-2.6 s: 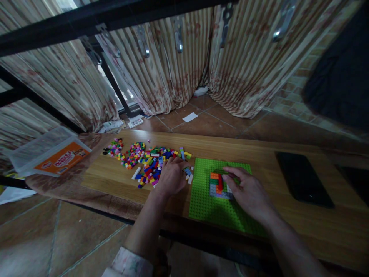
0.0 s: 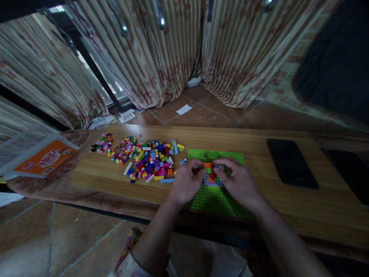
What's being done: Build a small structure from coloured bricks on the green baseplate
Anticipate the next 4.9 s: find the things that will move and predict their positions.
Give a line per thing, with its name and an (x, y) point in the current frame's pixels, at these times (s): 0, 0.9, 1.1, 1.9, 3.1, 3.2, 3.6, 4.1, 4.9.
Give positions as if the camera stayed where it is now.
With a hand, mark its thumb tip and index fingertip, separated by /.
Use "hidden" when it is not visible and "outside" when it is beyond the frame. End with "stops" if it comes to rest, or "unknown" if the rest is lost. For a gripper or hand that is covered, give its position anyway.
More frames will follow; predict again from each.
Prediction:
light blue brick: (183, 161) (183, 161) (183, 161) (183, 161) (203, 174) (205, 175) (207, 174) stops
left hand: (204, 171)/(204, 167) (204, 171)/(205, 167) (204, 171)/(205, 167) (174, 173)/(179, 169) (205, 177)/(205, 172) (206, 178)/(206, 173) (211, 179)/(205, 169) (200, 171)/(202, 167) (204, 171)/(204, 167)

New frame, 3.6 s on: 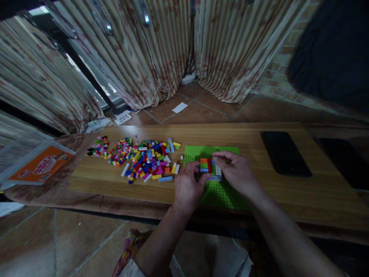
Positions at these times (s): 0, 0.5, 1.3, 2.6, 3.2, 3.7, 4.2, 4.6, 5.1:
narrow yellow brick: (174, 168) (174, 168) (174, 168) (174, 168) (174, 168) (169, 160) (189, 162) (204, 164) (218, 158)
left hand: (207, 174)/(201, 165) (196, 167)/(199, 163) (201, 167)/(201, 164) (171, 174)/(176, 169) (169, 171)/(173, 163) (167, 167)/(173, 157) (187, 166)/(189, 156) (200, 167)/(205, 159) (199, 160)/(202, 153)
right hand: (214, 157)/(211, 156) (209, 166)/(208, 156) (208, 166)/(206, 158) (212, 160)/(212, 157) (213, 159)/(213, 156) (215, 157)/(213, 155) (218, 153)/(215, 152) (210, 164)/(203, 164) (225, 159)/(221, 158)

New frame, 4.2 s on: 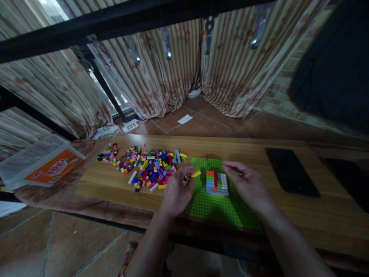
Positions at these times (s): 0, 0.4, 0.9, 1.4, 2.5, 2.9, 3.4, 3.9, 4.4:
narrow yellow brick: (196, 174) (211, 177) (224, 171) (220, 173) stops
left hand: (193, 177)/(196, 168) (207, 180)/(212, 172) (205, 172)/(209, 165) (210, 172)/(214, 168) (215, 176)/(221, 172) stops
right hand: (224, 167)/(221, 165) (217, 177)/(210, 176) (231, 172)/(227, 171) (226, 174)/(221, 174) stops

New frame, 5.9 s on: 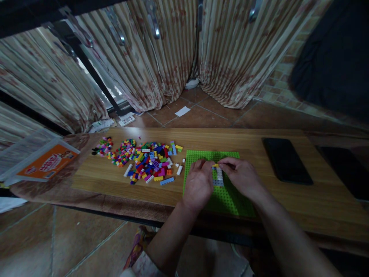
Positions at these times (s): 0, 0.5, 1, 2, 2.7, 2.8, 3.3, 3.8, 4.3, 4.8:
left hand: (211, 169)/(216, 167) (211, 169)/(216, 166) (211, 169)/(216, 166) (212, 169)/(217, 165) (180, 154)/(183, 147) (180, 152)/(184, 145) (178, 156)/(180, 153) (175, 162)/(177, 159) (174, 163)/(175, 159) (171, 160)/(175, 158)

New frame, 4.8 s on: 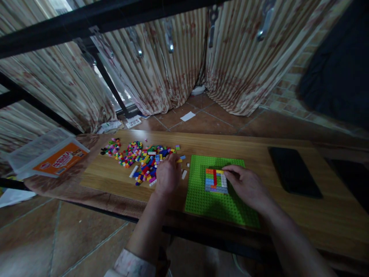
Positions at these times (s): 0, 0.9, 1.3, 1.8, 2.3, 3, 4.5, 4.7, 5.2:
long yellow brick: hidden (205, 167) (213, 172) (223, 174) stops
narrow white brick: (184, 175) (184, 175) (184, 175) (184, 175) (184, 175) (184, 175) hidden hidden (191, 167)
left hand: (176, 164)/(180, 162) (203, 170)/(207, 163) (210, 175)/(214, 164) (205, 174)/(207, 165) (209, 177)/(214, 170) (213, 180)/(219, 173) (188, 169)/(190, 167) (185, 174)/(186, 174) (191, 169)/(193, 169)
right hand: (226, 172)/(221, 172) (226, 166)/(222, 165) (217, 174)/(213, 172) (227, 175)/(224, 174) (223, 174)/(222, 174) (225, 170)/(222, 170) (227, 168)/(224, 170) (231, 165)/(228, 167) (232, 162)/(229, 164)

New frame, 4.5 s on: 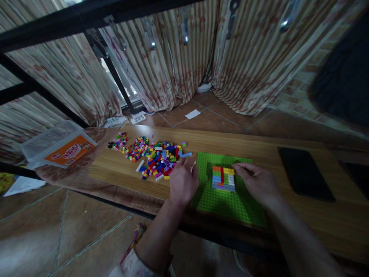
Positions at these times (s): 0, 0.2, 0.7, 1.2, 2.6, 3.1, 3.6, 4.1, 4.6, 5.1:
narrow white brick: hidden hidden (198, 163) (218, 169) (228, 176) stops
left hand: (195, 165)/(197, 163) (192, 170)/(192, 171) (198, 165)/(200, 165) (221, 171)/(218, 167) (208, 169)/(209, 167) (212, 173)/(210, 166) (222, 174)/(210, 162) (222, 174)/(211, 162) (222, 175)/(213, 163) (183, 168)/(186, 159)
right hand: (235, 166)/(231, 168) (240, 163)/(236, 165) (241, 160)/(237, 162) (222, 176)/(218, 165) (229, 182)/(227, 175) (226, 181)/(224, 173) (225, 181)/(223, 170) (225, 180)/(222, 171) (224, 183)/(222, 170) (223, 185)/(218, 166)

